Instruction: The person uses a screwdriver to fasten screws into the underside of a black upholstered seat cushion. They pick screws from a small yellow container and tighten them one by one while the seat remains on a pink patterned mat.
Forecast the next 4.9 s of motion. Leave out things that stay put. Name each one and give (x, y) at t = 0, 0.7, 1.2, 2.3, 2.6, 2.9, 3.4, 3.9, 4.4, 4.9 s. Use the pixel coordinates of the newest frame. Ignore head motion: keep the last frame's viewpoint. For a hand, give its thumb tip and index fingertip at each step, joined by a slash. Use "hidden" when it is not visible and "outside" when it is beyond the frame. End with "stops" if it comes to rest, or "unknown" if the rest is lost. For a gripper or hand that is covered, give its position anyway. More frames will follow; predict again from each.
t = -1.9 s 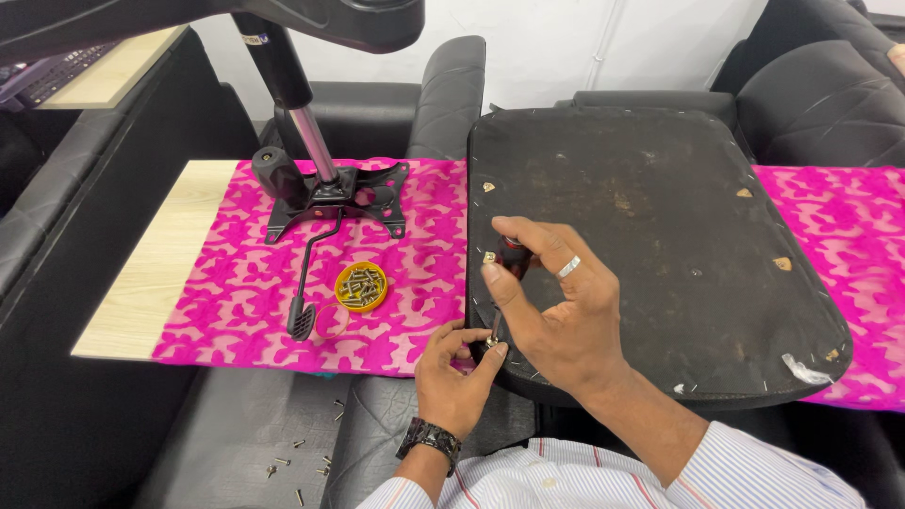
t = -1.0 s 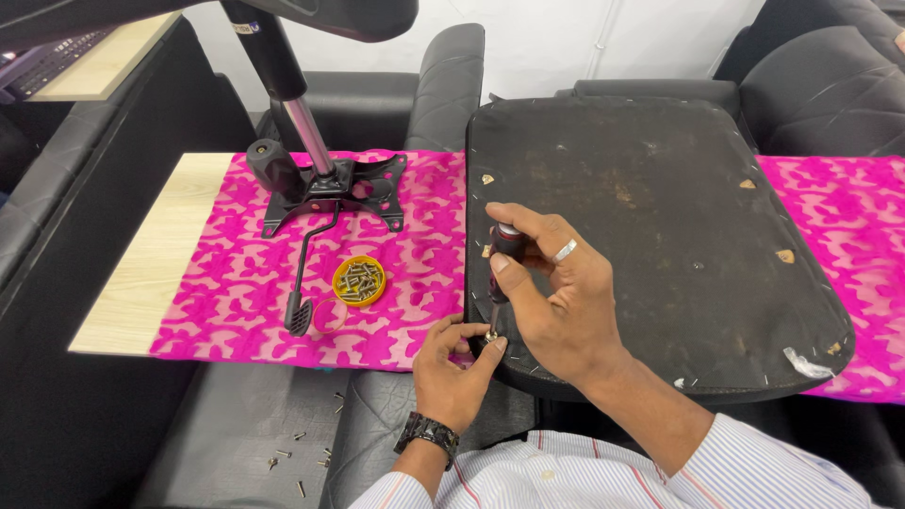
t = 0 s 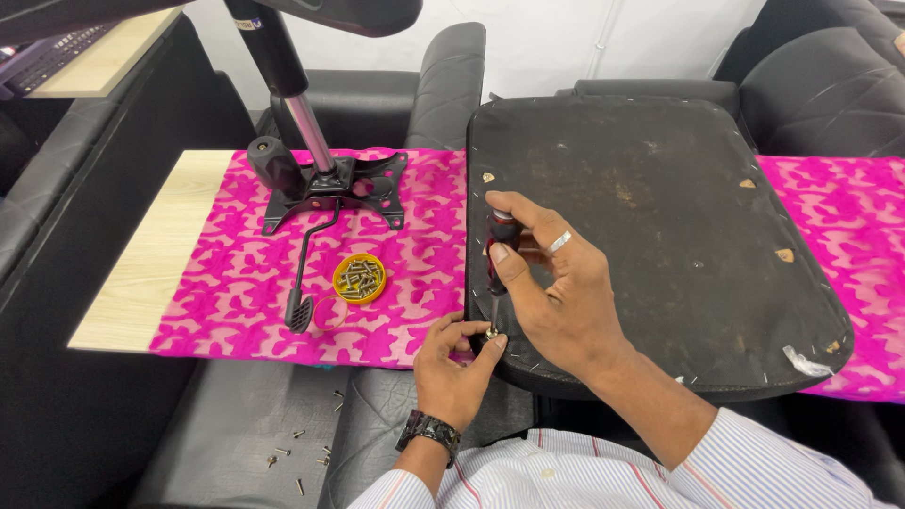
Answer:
right hand: (489, 253)/(493, 199) (480, 252)/(489, 198) (481, 254)/(495, 201) (467, 256)/(479, 205) (482, 251)/(488, 197) (493, 240)/(499, 190) (499, 244)/(501, 196) (505, 253)/(508, 203) (490, 257)/(504, 208) (496, 246)/(504, 198)

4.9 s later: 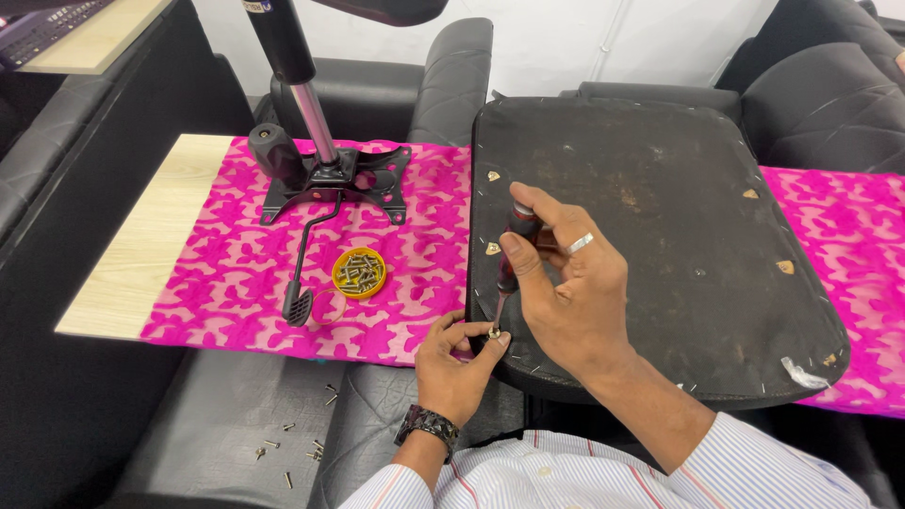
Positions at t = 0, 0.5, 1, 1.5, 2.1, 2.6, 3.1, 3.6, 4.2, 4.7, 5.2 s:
red and black screwdriver: (509, 267) (512, 262) (507, 260) (511, 263) (513, 262) (507, 270) (508, 269) (512, 272) (509, 260) (582, 223) (538, 257)
small metal screw: (495, 334) (496, 334) (492, 334) (493, 333) (492, 334) (492, 334) (490, 331) (488, 333) (489, 325) (476, 303) (552, 295)
left hand: (505, 339)/(489, 326) (507, 341)/(490, 327) (502, 340)/(487, 327) (501, 339)/(488, 326) (504, 338)/(489, 325) (504, 337)/(492, 326) (503, 335)/(489, 323) (503, 334)/(487, 322) (502, 327)/(488, 317) (485, 303)/(478, 297) (563, 306)/(556, 310)
right hand: (506, 243)/(516, 195) (508, 238)/(513, 185) (507, 241)/(510, 183) (508, 240)/(517, 191) (514, 239)/(527, 183) (497, 250)/(516, 191) (484, 254)/(509, 199) (506, 248)/(523, 200) (499, 240)/(523, 181) (586, 168)/(614, 116) (534, 225)/(554, 195)

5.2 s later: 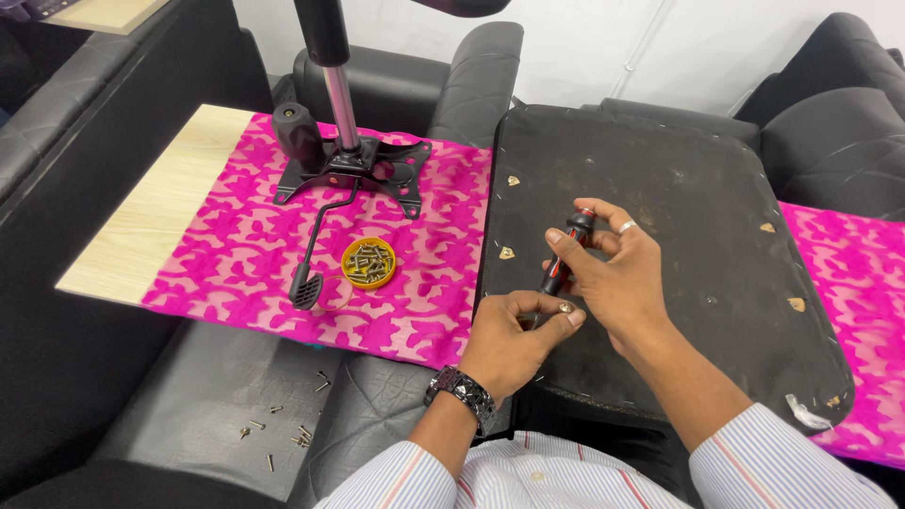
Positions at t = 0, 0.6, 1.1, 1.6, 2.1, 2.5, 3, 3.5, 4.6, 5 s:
red and black screwdriver: (557, 269) (476, 270) (481, 264) (494, 270) (484, 274) (503, 289) (511, 291) (513, 288) (511, 288) (510, 282)
small metal screw: (566, 308) (513, 303) (542, 294) (529, 291) (551, 285) (572, 287) (566, 285) hidden hidden hidden
left hand: (577, 320)/(568, 324) (533, 309)/(515, 310) (544, 304)/(516, 258) (539, 305)/(528, 297) (535, 311)/(506, 255) (527, 312)/(477, 258) (527, 309)/(503, 265) (528, 307)/(507, 269) (525, 301)/(508, 276) (524, 300)/(507, 279)
right hand: (558, 236)/(579, 208) (517, 300)/(523, 295) (547, 277)/(547, 276) (533, 286)/(541, 282) (559, 278)/(555, 269) (579, 287)/(580, 277) (569, 287)/(566, 278) (554, 287)/(557, 285) (568, 278)/(566, 272) (578, 275)/(574, 271)

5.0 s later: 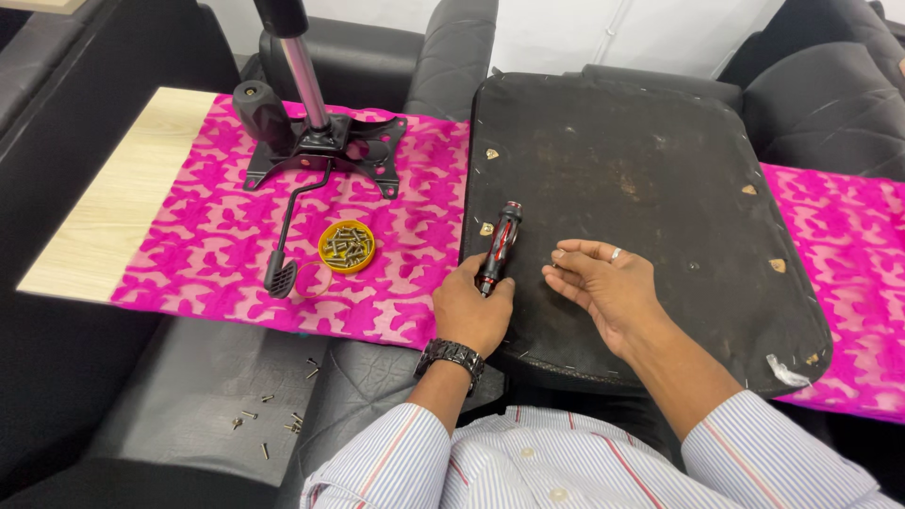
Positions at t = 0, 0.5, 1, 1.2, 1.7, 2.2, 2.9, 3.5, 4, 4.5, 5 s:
red and black screwdriver: (492, 266) (489, 270) (491, 257) (495, 252) (522, 244) (557, 211) (525, 246) (533, 244) (567, 261) (582, 262) (579, 243)
small metal screw: hidden hidden (515, 262) (521, 262) (469, 245) (424, 230) (336, 247) hidden hidden hidden hidden
left hand: (507, 284)/(489, 263) (506, 284)/(488, 272) (520, 268)/(518, 273) (528, 265)/(522, 260) (531, 279)/(524, 271) (428, 238)/(419, 233) (340, 250)/(326, 246) (412, 244)/(404, 240) (494, 252)/(489, 243) (510, 231)/(489, 219) (499, 239)/(482, 228)
right hand: (559, 256)/(557, 252) (553, 259)/(550, 258) (526, 254)/(521, 262) (528, 245)/(520, 262) (530, 215)/(531, 218) (577, 175)/(612, 178) (530, 216)/(562, 205) (541, 213)/(572, 205) (589, 235)/(621, 226) (602, 234)/(637, 228) (599, 220)/(646, 206)

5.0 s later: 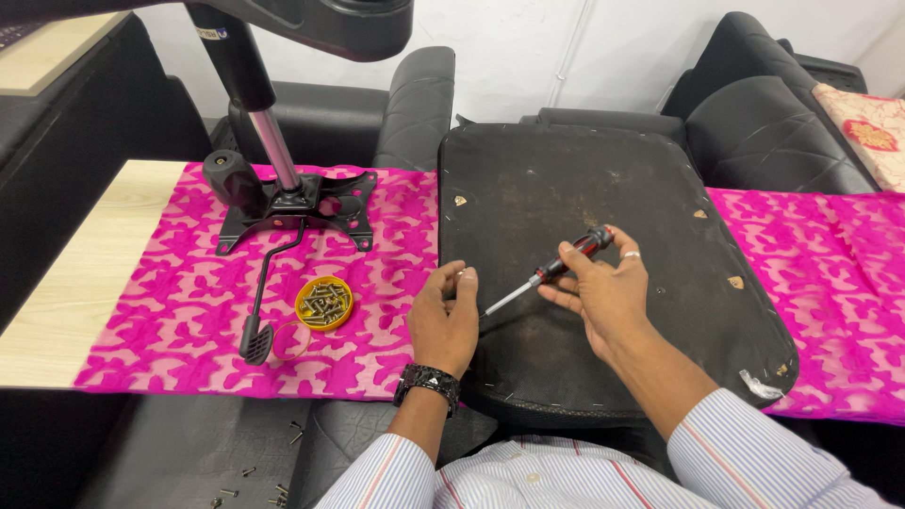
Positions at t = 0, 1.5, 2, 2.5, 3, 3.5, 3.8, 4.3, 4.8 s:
red and black screwdriver: (550, 270) (477, 198) (466, 205) (446, 212) (444, 214) (456, 202) (459, 204) (471, 200) (479, 196)
left hand: (474, 274)/(457, 263) (479, 311)/(472, 272) (481, 310)/(472, 270) (480, 313)/(470, 268) (479, 311)/(470, 266) (480, 308)/(472, 265) (482, 302)/(471, 261) stops
right hand: (565, 248)/(608, 231) (466, 197)/(490, 137) (448, 191)/(478, 142) (431, 194)/(441, 150) (425, 200)/(434, 158) (457, 176)/(459, 135) (450, 183)/(461, 137) (466, 177)/(480, 135) (481, 170)/(491, 131)

